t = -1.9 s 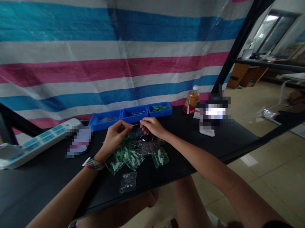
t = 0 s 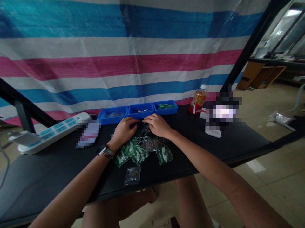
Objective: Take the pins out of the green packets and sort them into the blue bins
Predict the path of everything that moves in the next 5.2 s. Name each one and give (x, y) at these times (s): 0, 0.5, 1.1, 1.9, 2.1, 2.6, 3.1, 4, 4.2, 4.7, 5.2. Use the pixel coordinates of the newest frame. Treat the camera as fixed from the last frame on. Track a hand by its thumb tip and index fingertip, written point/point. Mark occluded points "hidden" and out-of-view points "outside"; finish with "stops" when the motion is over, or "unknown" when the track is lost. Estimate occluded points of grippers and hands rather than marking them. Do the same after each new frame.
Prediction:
small clear plastic packet: hidden (146, 130) (147, 116) (144, 124) (141, 122) (140, 125) (135, 121) hidden hidden hidden hidden
left hand: (136, 126)/(140, 122) (137, 129)/(142, 128) (135, 129)/(141, 127) (145, 128)/(143, 124) (142, 125)/(136, 115) (137, 120)/(138, 132) (138, 122)/(135, 120) (127, 122)/(128, 124) (134, 126)/(134, 128) (144, 129)/(144, 130) (143, 127)/(142, 124)
right hand: (150, 124)/(143, 124) (149, 125)/(147, 126) (148, 115)/(145, 115) (146, 126)/(142, 120) (143, 125)/(143, 115) (141, 123)/(143, 122) (146, 124)/(140, 123) (143, 132)/(141, 131) (145, 131)/(142, 131) (149, 127)/(148, 127) (144, 121)/(143, 125)

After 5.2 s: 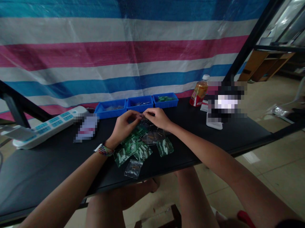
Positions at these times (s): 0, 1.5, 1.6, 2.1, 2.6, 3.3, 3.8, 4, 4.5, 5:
small clear plastic packet: (142, 117) (121, 108) (118, 107) (116, 105) (114, 104) stops
thin metal pin: hidden hidden hidden (148, 121) (140, 116) (141, 115) (140, 115) (141, 115) (145, 111) hidden
left hand: (142, 119)/(141, 117) (121, 109)/(117, 108) (116, 108)/(112, 108) (109, 106)/(108, 104) (139, 115)/(137, 122) (138, 117)/(137, 118) (138, 115)/(136, 120) (137, 116)/(136, 119) (139, 117)/(138, 119) (139, 118)/(139, 120)
right hand: (143, 114)/(142, 117) (148, 118)/(144, 116) (151, 120)/(147, 120) (153, 119)/(152, 121) (143, 117)/(144, 117) (143, 112)/(145, 112) (143, 115)/(144, 112) (144, 114)/(145, 113) (147, 111)/(150, 110) (150, 106)/(145, 98)

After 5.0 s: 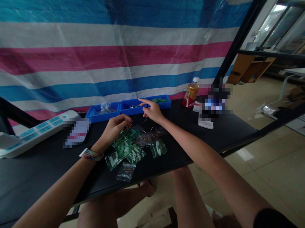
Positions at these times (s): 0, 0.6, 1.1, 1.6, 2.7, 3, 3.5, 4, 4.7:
thin metal pin: hidden (141, 121) (132, 118) (133, 117) (134, 118) (135, 107) hidden hidden hidden
left hand: (132, 121)/(132, 123) (132, 122)/(132, 120) (132, 119)/(129, 124) (133, 120)/(130, 120) (132, 119)/(129, 121) (125, 116)/(126, 118) (125, 116)/(125, 117) (125, 117)/(126, 118) (127, 117)/(128, 119)
right hand: (144, 109)/(138, 101) (143, 120)/(142, 120) (133, 121)/(133, 119) (135, 116)/(136, 116) (135, 119)/(138, 116) (139, 110)/(141, 109) (143, 112)/(138, 112) (140, 121)/(136, 123) (138, 118)/(139, 116)

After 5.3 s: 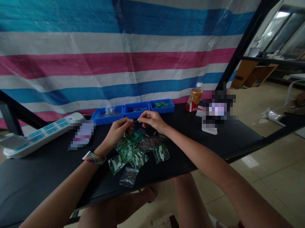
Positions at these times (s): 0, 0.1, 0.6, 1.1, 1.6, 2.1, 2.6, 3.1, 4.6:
thin metal pin: (155, 132) (155, 132) (155, 132) (155, 132) (155, 132) (155, 132) (153, 132) (137, 125) (138, 122)
right hand: (137, 120)/(141, 120) (138, 119)/(141, 119) (139, 120)/(143, 119) (139, 119)/(141, 118) (139, 119)/(143, 119) (150, 118)/(150, 119) (155, 132)/(155, 131) (139, 127)/(141, 124) (140, 120)/(143, 120)

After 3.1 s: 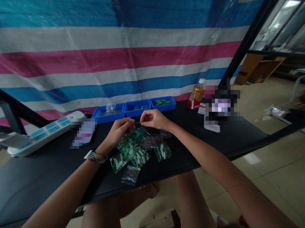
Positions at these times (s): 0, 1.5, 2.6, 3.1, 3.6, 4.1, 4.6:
thin metal pin: (147, 132) (147, 132) (147, 132) (140, 126) (139, 121) (139, 119) (147, 107)
left hand: (135, 121)/(134, 128) (136, 121)/(132, 124) (134, 121)/(135, 122) (135, 122)/(136, 123) (137, 121)/(135, 125) (137, 121)/(133, 121) (133, 122)/(133, 118)
right hand: (140, 125)/(142, 122) (141, 118)/(144, 117) (150, 135)/(151, 133) (143, 126)/(146, 125) (141, 122)/(142, 120) (141, 120)/(143, 118) (152, 109)/(148, 106)

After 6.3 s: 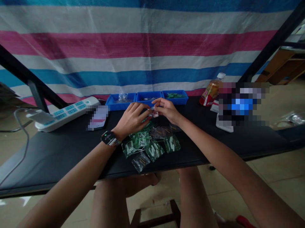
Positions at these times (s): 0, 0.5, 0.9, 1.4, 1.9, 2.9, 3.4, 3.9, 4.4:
small clear plastic packet: (153, 113) (153, 113) (152, 111) (150, 110) (150, 111) (150, 111) (149, 110) (122, 97) (124, 98)
left hand: (149, 118)/(154, 113) (150, 116)/(152, 110) (150, 116)/(152, 112) (146, 114)/(149, 111) (148, 113)/(148, 114) (147, 113)/(147, 112) (147, 113)/(147, 112) (123, 97)/(118, 97) (141, 116)/(145, 114)
right hand: (153, 109)/(153, 103) (152, 111)/(152, 104) (153, 108)/(152, 105) (150, 110)/(151, 105) (150, 111)/(151, 107) (151, 109)/(152, 104) (150, 109)/(155, 107) (152, 116)/(150, 115) (157, 125)/(156, 126)

